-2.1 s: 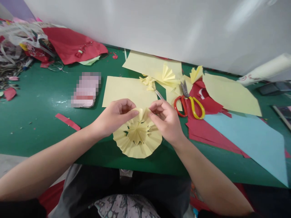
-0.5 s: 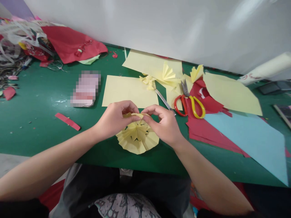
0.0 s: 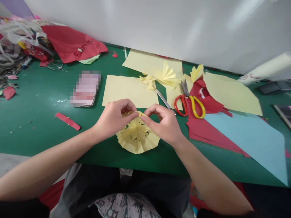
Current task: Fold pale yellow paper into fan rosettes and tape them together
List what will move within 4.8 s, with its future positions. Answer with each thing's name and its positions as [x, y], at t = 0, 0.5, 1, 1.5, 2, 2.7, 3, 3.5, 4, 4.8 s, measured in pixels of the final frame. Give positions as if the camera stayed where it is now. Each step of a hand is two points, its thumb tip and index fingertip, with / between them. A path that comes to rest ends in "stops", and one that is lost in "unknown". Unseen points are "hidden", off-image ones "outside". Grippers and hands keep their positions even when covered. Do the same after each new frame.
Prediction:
left hand: [138, 114]/[135, 114] [140, 115]/[141, 116] [140, 118]/[137, 109] [140, 115]/[139, 112] [136, 112]/[136, 111] [136, 113]/[138, 111] [135, 112]/[137, 112] [138, 114]/[136, 115] stops
right hand: [142, 117]/[146, 118] [141, 116]/[147, 118] [147, 111]/[149, 113] [144, 114]/[143, 113] [143, 116]/[145, 118] [146, 112]/[146, 111] [146, 111]/[146, 111] [145, 113]/[145, 116] [145, 113]/[144, 115] [141, 115]/[142, 117]

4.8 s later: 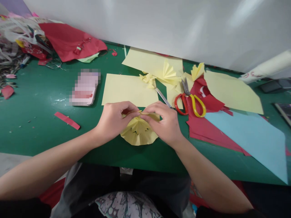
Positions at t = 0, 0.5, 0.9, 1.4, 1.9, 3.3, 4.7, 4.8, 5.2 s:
pale yellow pleated paper rosette with cut-outs: [139, 128] [140, 127] [141, 128] [141, 125] [142, 128] [147, 129] [146, 126] [146, 126] [145, 129]
left hand: [137, 112]/[138, 114] [137, 113]/[139, 113] [142, 118]/[141, 115] [143, 116]/[144, 117] [138, 113]/[143, 113] [138, 113]/[139, 114] [142, 117]/[141, 118] [143, 118]/[142, 117] [140, 114]/[140, 110]
right hand: [141, 114]/[142, 116] [143, 113]/[143, 116] [142, 113]/[146, 115] [147, 111]/[144, 112] [146, 112]/[144, 114] stops

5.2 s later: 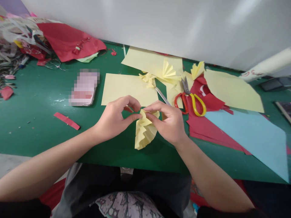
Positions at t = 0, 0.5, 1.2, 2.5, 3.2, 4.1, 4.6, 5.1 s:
pale yellow pleated paper rosette with cut-outs: [145, 128] [146, 131] [144, 127] [145, 127] [147, 127] [144, 112] [143, 114] [142, 110]
left hand: [140, 114]/[140, 109] [142, 118]/[142, 116] [136, 113]/[140, 116] [139, 113]/[138, 113] [141, 116]/[143, 118] [140, 112]/[143, 112] [142, 115]/[144, 116] [138, 111]/[140, 118]
right hand: [145, 113]/[144, 112] [144, 115]/[145, 117] [147, 112]/[146, 116] [146, 113]/[147, 115] [149, 110]/[149, 113] [154, 109]/[159, 112] [148, 116]/[152, 123] [154, 112]/[153, 106]

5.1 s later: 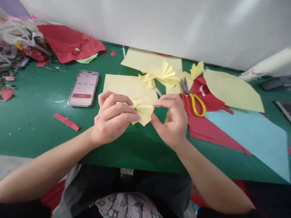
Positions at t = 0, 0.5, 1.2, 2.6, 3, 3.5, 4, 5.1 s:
right hand: [153, 112]/[152, 107] [153, 113]/[149, 109] [148, 113]/[149, 106] [144, 120]/[151, 103] [144, 120]/[144, 117] [154, 110]/[148, 107] [147, 113]/[146, 107] [148, 114]/[142, 112]

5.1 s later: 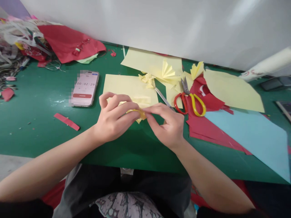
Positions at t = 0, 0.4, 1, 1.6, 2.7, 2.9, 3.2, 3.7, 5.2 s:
pale yellow pleated paper rosette with cut-outs: [139, 109] [137, 98] [142, 102] [142, 113] [145, 114] [142, 114] [142, 109] [142, 112] [134, 136]
left hand: [138, 112]/[139, 117] [138, 109]/[131, 84] [131, 104]/[135, 94] [133, 104]/[137, 100] [135, 100]/[135, 107] [131, 94]/[134, 103] [127, 92]/[126, 99] [129, 99]/[129, 91] [138, 123]/[146, 109]
right hand: [148, 114]/[142, 112] [151, 108]/[152, 105] [155, 109]/[158, 98] [156, 102]/[156, 105] [160, 95]/[149, 95] [156, 97]/[150, 101] [156, 98]/[149, 97] [157, 100]/[154, 98] [144, 119]/[141, 116]

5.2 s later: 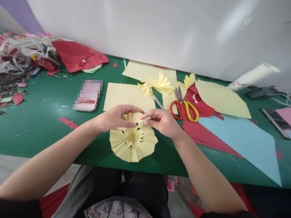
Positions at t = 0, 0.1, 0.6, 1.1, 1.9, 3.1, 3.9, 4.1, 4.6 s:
pale yellow pleated paper rosette with cut-outs: [133, 136] [132, 138] [137, 123] [137, 107] [138, 111] [139, 112] [137, 116] [136, 114] [135, 113]
left hand: [137, 125]/[144, 114] [137, 124]/[142, 111] [137, 115]/[139, 108] [130, 97]/[132, 97] [129, 97]/[135, 97] [140, 127]/[137, 96] [142, 128]/[138, 104] [142, 124]/[138, 106] [143, 126]/[140, 101]
right hand: [143, 122]/[139, 119] [142, 124]/[140, 119] [147, 114]/[147, 112] [151, 108]/[153, 102] [137, 128]/[148, 92] [140, 124]/[143, 102] [142, 128]/[149, 112] [144, 122]/[147, 112] [145, 114]/[148, 113]

